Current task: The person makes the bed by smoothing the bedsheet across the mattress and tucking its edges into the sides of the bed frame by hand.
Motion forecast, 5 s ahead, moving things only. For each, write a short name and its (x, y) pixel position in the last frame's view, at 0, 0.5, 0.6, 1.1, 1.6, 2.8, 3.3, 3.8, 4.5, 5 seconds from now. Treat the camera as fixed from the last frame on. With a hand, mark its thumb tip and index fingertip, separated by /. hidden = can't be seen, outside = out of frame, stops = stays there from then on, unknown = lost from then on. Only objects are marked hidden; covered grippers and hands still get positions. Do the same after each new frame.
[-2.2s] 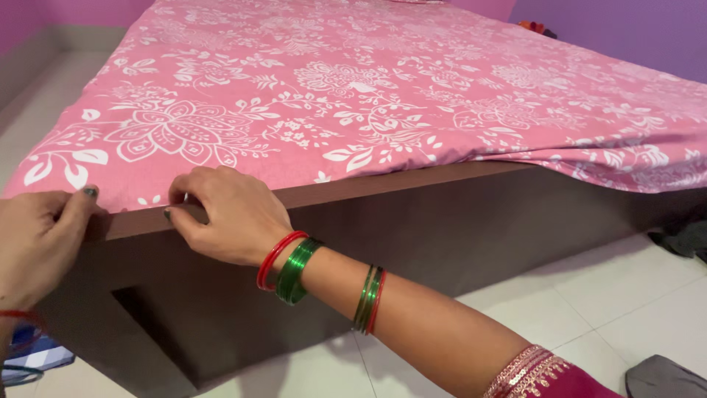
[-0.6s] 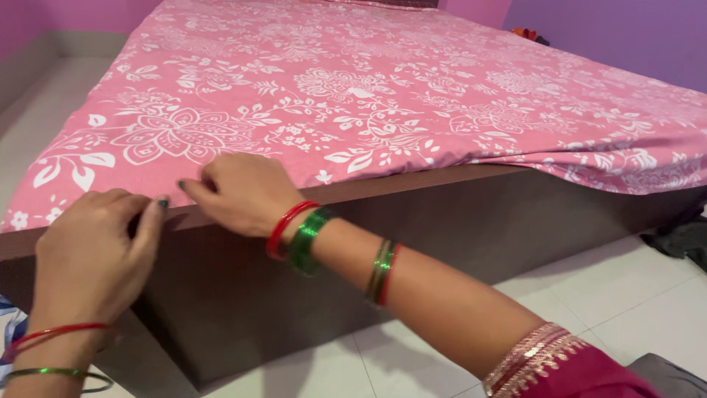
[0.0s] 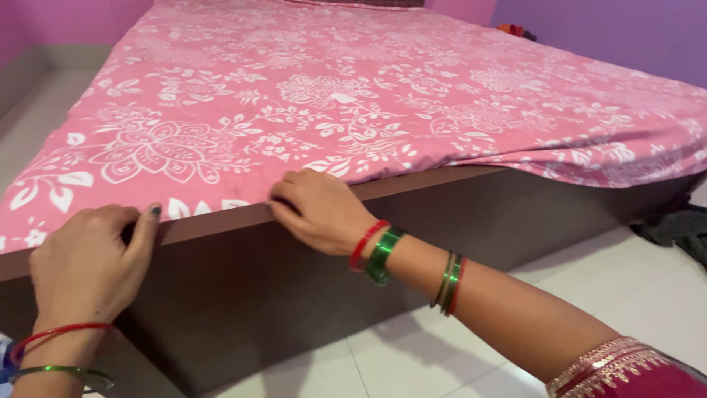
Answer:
pink floral bedsheet: (342, 96) (378, 87) (384, 89) (435, 85) (448, 89) (471, 93) (476, 91) (460, 93) stops
left hand: (154, 212)/(137, 227) (288, 172)/(280, 176) (307, 165)/(296, 164) (380, 167)/(371, 136) (372, 152)/(371, 132) (374, 130)/(355, 135) (407, 134)/(392, 137) (403, 133)/(388, 138) (405, 115)/(401, 134) (407, 152)/(396, 136)
right hand: (273, 208)/(278, 203) (314, 190)/(321, 188) (317, 188)/(323, 192) (417, 162)/(412, 162) (431, 161)/(433, 154) (450, 158)/(441, 149) (455, 162)/(447, 160) (446, 152)/(444, 149) (447, 152)/(441, 146) (451, 156)/(450, 146)

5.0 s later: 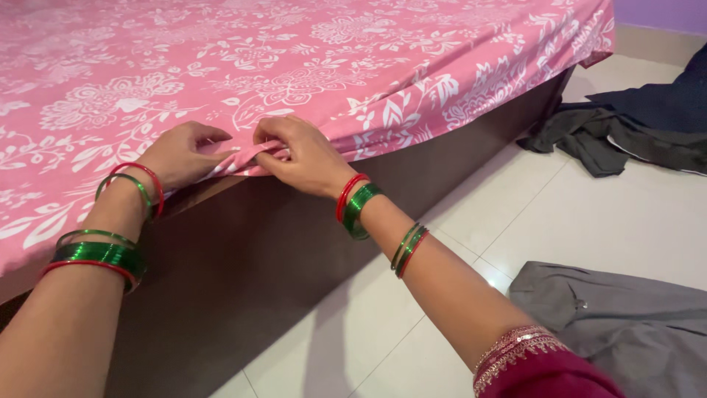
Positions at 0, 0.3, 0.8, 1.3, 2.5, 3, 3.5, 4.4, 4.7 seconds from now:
pink floral bedsheet: (260, 66) (258, 63) (250, 73) (255, 75) (235, 77) (247, 74) (261, 71) (262, 64) (234, 59)
left hand: (234, 155)/(223, 136) (226, 152)/(226, 146) (214, 143)/(203, 149) (214, 133)/(210, 137) (216, 127)/(195, 124) (213, 123)/(201, 116) (213, 129)/(204, 108) (232, 140)/(219, 99) (170, 172)/(157, 127)
right hand: (261, 154)/(261, 140) (269, 145)/(267, 136) (249, 139)/(240, 128) (216, 179)/(238, 180) (193, 174)/(231, 189) (185, 189)/(218, 196) (173, 188)/(206, 194) (222, 169)/(245, 169) (194, 163)/(225, 181)

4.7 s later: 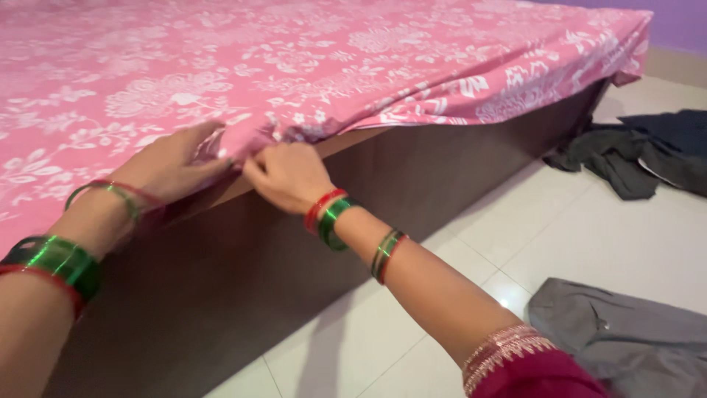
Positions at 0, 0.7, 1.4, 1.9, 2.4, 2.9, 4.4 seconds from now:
pink floral bedsheet: (293, 66) (245, 76) (230, 79) (170, 93) (76, 114) (54, 133) (267, 97)
left hand: (228, 161)/(219, 122) (169, 201)/(169, 162) (141, 232)/(141, 190) (146, 229)/(137, 213) outside outside (250, 152)/(248, 142)
right hand: (250, 155)/(273, 174) (226, 162)/(258, 180) (244, 175)/(229, 150) (177, 197)/(180, 189) (88, 220)/(124, 225) outside (273, 156)/(270, 149)

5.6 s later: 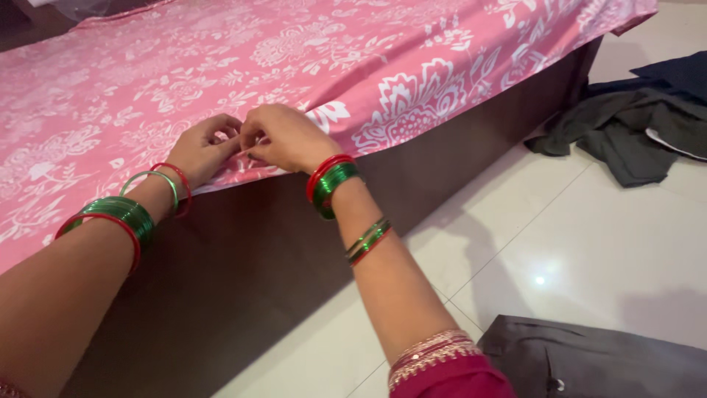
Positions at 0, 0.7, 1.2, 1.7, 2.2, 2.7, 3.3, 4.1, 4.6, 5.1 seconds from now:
pink floral bedsheet: (215, 80) (209, 72) (190, 80) (190, 77) (183, 75) (186, 77) (209, 66) (185, 66) (178, 67) (164, 73)
left hand: (243, 140)/(241, 133) (228, 127)/(235, 127) (211, 136)/(222, 138) (231, 146)/(224, 137) (220, 156)/(215, 143) (207, 168)/(212, 145) (208, 136)/(209, 131) (182, 177)/(176, 170) (182, 152)/(175, 152) (188, 147)/(178, 142)
right hand: (248, 155)/(248, 145) (236, 170)/(229, 147) (245, 159)/(240, 153) (226, 156)/(222, 144) (230, 153)/(230, 150) (221, 162)/(215, 158) (207, 198)/(198, 177) (184, 178)/(206, 177) (187, 178)/(201, 175) (167, 188)/(202, 196)

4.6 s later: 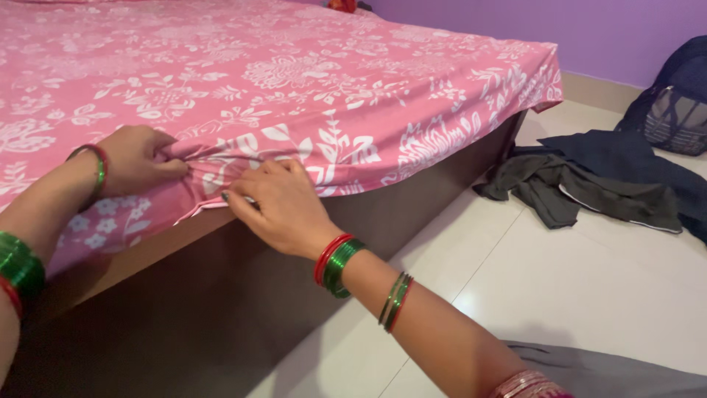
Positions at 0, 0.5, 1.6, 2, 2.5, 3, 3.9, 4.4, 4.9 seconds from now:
pink floral bedsheet: (215, 86) (196, 90) (184, 91) (189, 90) (186, 90) (194, 86) (190, 86) (189, 88) (195, 91)
left hand: (186, 172)/(171, 171) (201, 167)/(186, 161) (200, 161)/(186, 156) (200, 162)/(188, 156) (202, 157)/(185, 152) (200, 150)/(191, 144) (204, 150)/(194, 141) (204, 152)/(194, 146) (201, 190)/(183, 132)
right hand: (231, 199)/(235, 197) (185, 210)/(214, 220) (181, 221)/(209, 225) (189, 210)/(210, 216) (224, 193)/(242, 195) (205, 198)/(227, 201) (210, 198)/(226, 203) (208, 205)/(220, 208) (217, 202)/(227, 205)

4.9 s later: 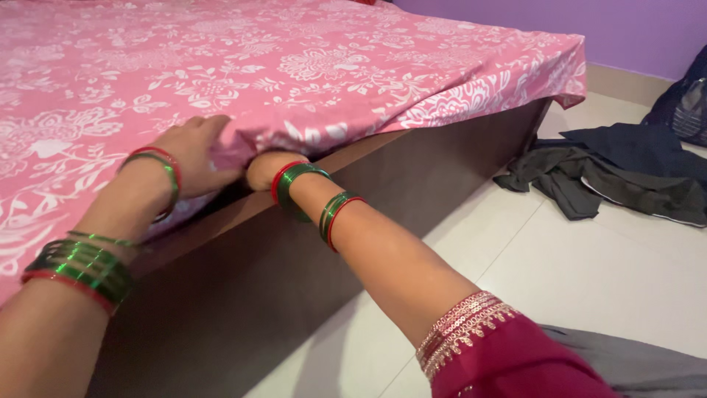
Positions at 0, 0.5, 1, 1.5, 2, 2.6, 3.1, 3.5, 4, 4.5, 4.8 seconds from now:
pink floral bedsheet: (243, 77) (217, 81) (189, 81) (191, 82) (209, 96) (227, 107) (202, 92) (180, 87) (174, 89) (153, 83) (152, 84)
left hand: (249, 169)/(232, 116) (158, 224)/(137, 159) (136, 223)/(136, 168) (119, 224)/(129, 162) (141, 232)/(143, 168) (144, 229)/(134, 166) (139, 225)/(128, 159) (106, 247)/(108, 196) (68, 252)/(86, 236) (83, 271)/(74, 285) (38, 281)/(43, 276)
right hand: (258, 184)/(265, 187) (265, 167)/(271, 171) (224, 194)/(235, 200) (202, 206)/(213, 209) (208, 211)/(229, 211) (211, 199)/(224, 203) (209, 198)/(218, 202) (69, 233)/(58, 207) (130, 235)/(123, 224) (109, 239)/(128, 239) (20, 264)/(31, 258)

